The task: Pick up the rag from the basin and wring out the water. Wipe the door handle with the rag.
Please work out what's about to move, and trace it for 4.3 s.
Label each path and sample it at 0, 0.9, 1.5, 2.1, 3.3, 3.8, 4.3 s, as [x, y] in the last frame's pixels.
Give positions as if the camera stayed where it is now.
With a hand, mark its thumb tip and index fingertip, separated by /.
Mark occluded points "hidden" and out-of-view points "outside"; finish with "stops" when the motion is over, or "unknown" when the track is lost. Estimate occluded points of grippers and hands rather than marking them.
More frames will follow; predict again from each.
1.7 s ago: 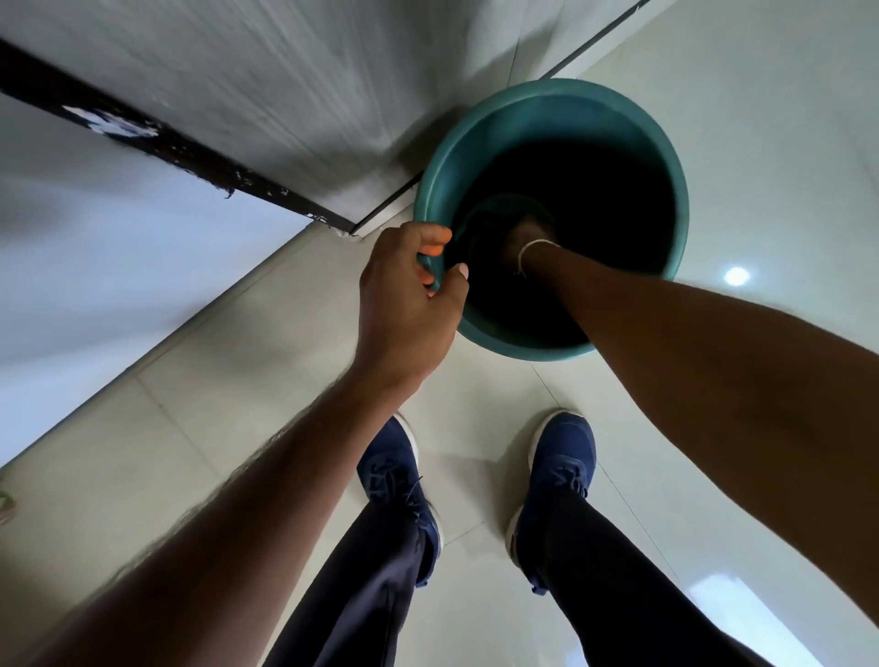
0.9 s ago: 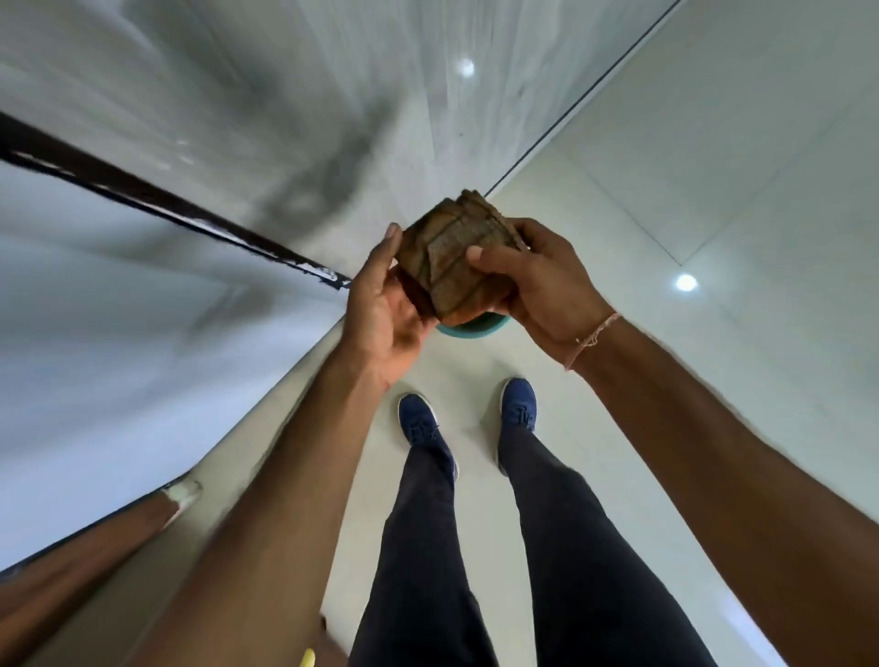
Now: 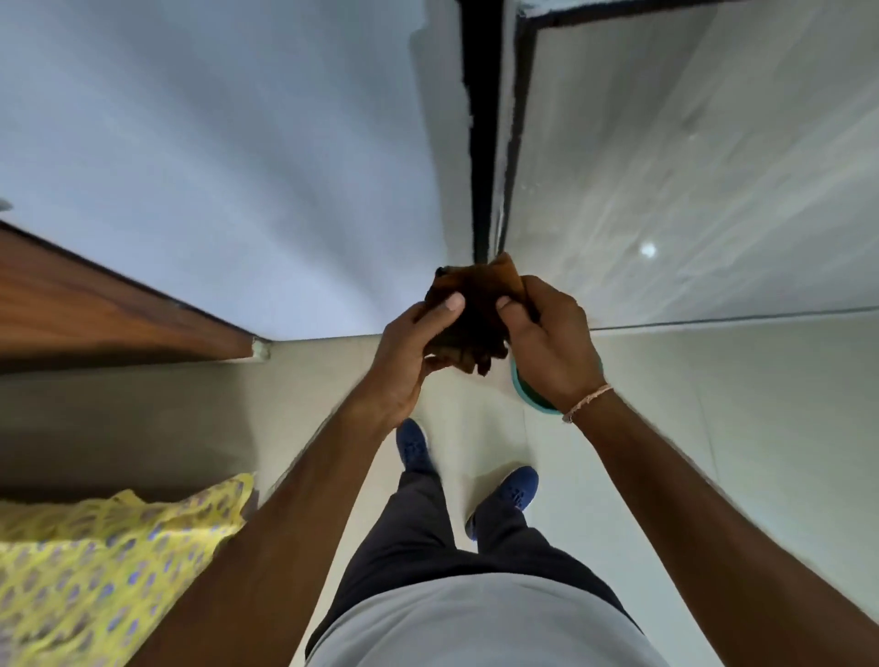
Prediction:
brown rag: [475, 311] [86, 406] outside outside outside outside outside
left hand: [456, 300]/[466, 309] [38, 397]/[75, 377] outside outside outside outside outside
right hand: [506, 301]/[495, 307] [140, 395]/[130, 358] outside outside outside outside outside

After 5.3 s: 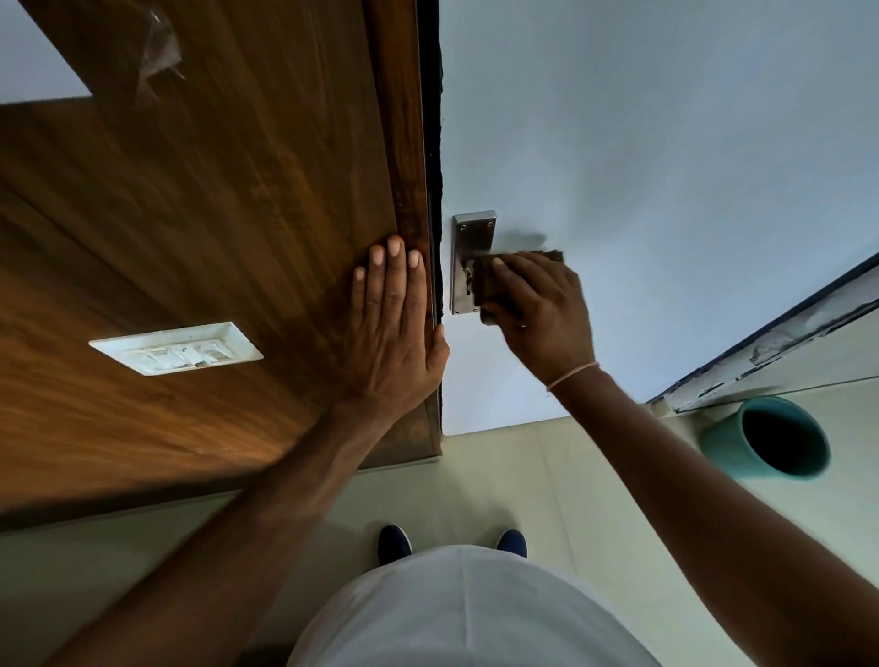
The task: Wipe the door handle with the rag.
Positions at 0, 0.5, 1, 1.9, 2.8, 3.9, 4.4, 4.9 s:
brown rag: [505, 274] [519, 271] [518, 272] [518, 271] [535, 277] [493, 275] [508, 284] [524, 322]
left hand: [433, 319]/[402, 253] [447, 317]/[405, 252] [443, 317]/[404, 251] [444, 317]/[403, 253] [444, 315]/[401, 253] [427, 277]/[378, 219] [451, 289]/[383, 220] [452, 292]/[382, 222]
right hand: [496, 298]/[508, 258] [514, 295]/[516, 253] [509, 289]/[512, 258] [516, 284]/[512, 257] [535, 274]/[521, 259] [487, 281]/[471, 271] [512, 293]/[495, 271] [531, 330]/[523, 311]

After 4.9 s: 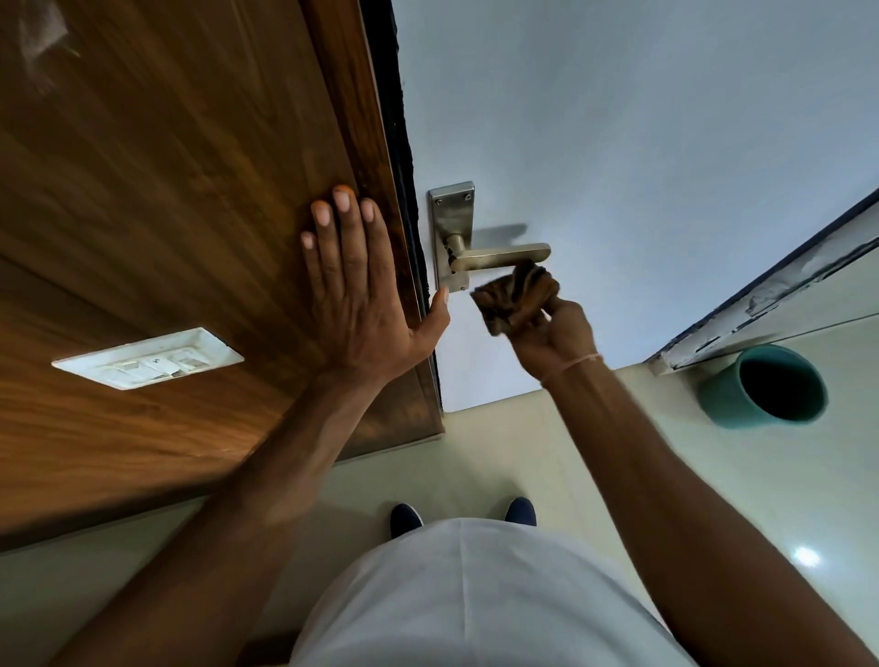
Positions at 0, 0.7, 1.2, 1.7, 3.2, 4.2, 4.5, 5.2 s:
brown rag: [514, 297] [485, 264] [466, 262] [522, 250] [452, 259] [450, 266] [451, 262] [455, 257]
left hand: [434, 274]/[349, 205] [411, 279]/[354, 203] [413, 272]/[348, 204] [412, 277]/[351, 208] [417, 273]/[355, 205] stops
right hand: [521, 305]/[511, 286] [486, 287]/[491, 265] [457, 261]/[458, 250] [522, 249]/[517, 240] [450, 262]/[439, 249] [470, 255]/[456, 237] [471, 268]/[464, 235] [471, 260]/[469, 224]

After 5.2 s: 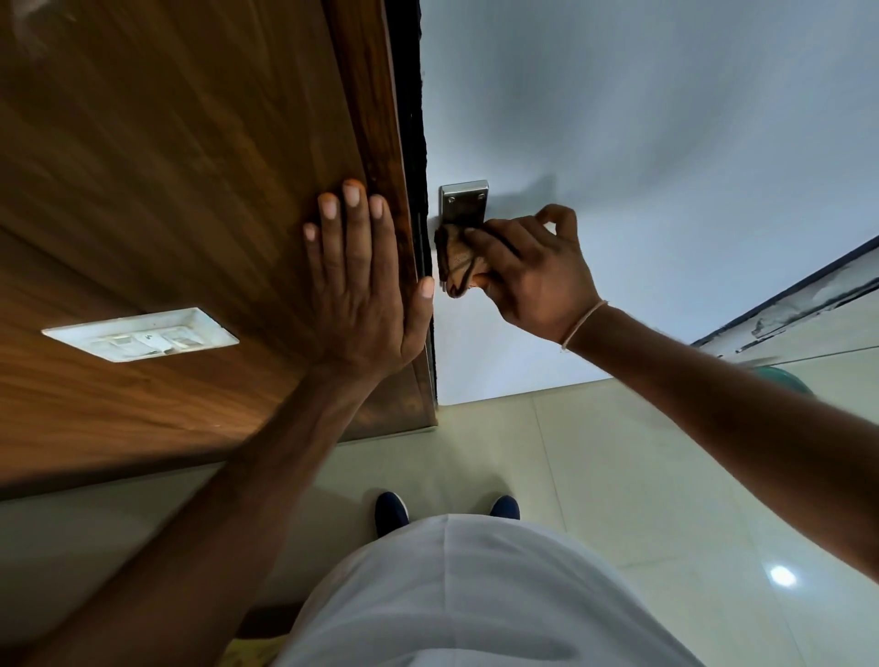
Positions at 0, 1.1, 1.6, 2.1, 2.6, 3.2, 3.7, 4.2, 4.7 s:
brown rag: [463, 257] [494, 249] [539, 244] [538, 272] [528, 285] [476, 284] [504, 264] [510, 263] [476, 292]
right hand: [479, 262]/[480, 224] [485, 266]/[501, 254] [536, 274]/[520, 230] [521, 280]/[525, 261] [514, 294]/[519, 269] [472, 299]/[464, 266] [486, 285]/[491, 262] [492, 284]/[494, 260] [487, 319]/[475, 289]

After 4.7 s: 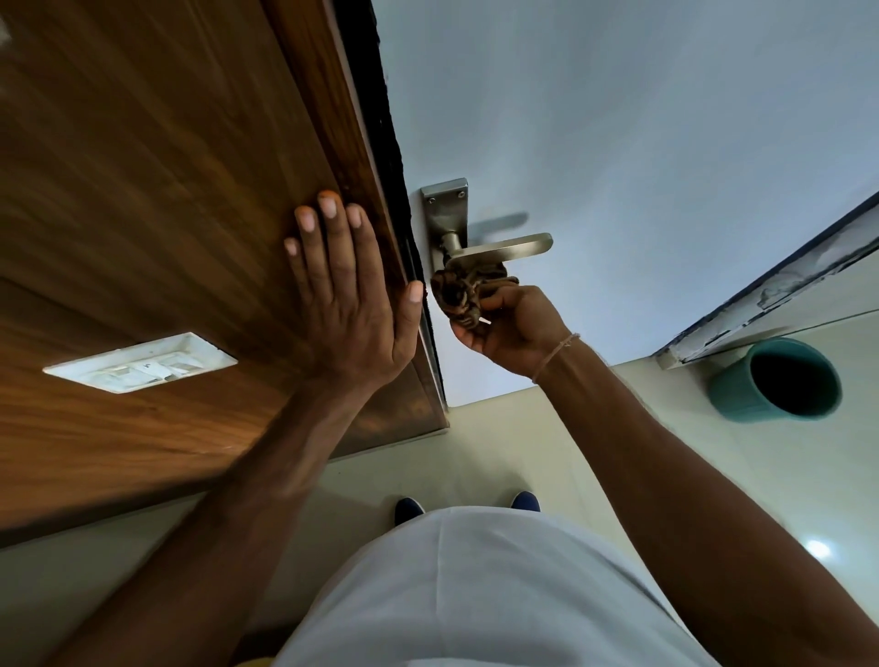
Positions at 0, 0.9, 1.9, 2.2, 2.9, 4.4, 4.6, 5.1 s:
brown rag: [468, 290] [489, 257] [473, 252] [460, 267] [522, 268] [498, 250] [515, 250] [529, 246]
right hand: [482, 316]/[466, 287] [474, 266]/[474, 250] [502, 259]/[485, 235] [483, 284]/[481, 249] [492, 295]/[525, 288] [528, 265]/[507, 230] [538, 266]/[519, 236] [543, 260]/[538, 226]

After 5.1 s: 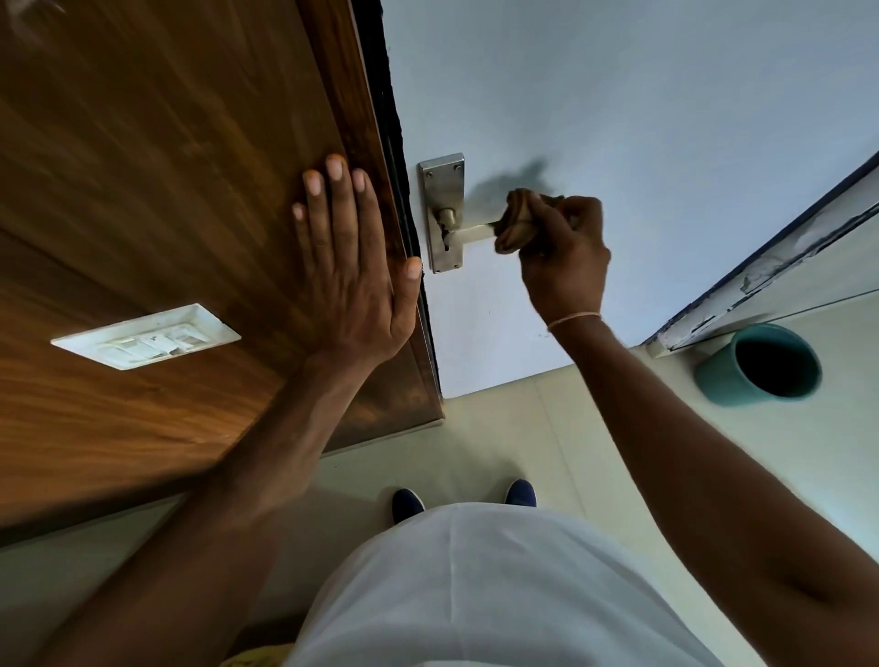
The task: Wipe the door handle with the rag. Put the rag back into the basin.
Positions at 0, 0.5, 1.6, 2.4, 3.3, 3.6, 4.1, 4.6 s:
brown rag: [522, 221] [574, 276] outside outside outside outside outside [815, 337]
left hand: [412, 251]/[352, 177] [500, 300]/[479, 228] outside outside outside outside outside [811, 322]/[799, 335]
right hand: [536, 235]/[531, 201] [568, 287]/[571, 279] outside outside outside outside outside [823, 348]/[814, 342]

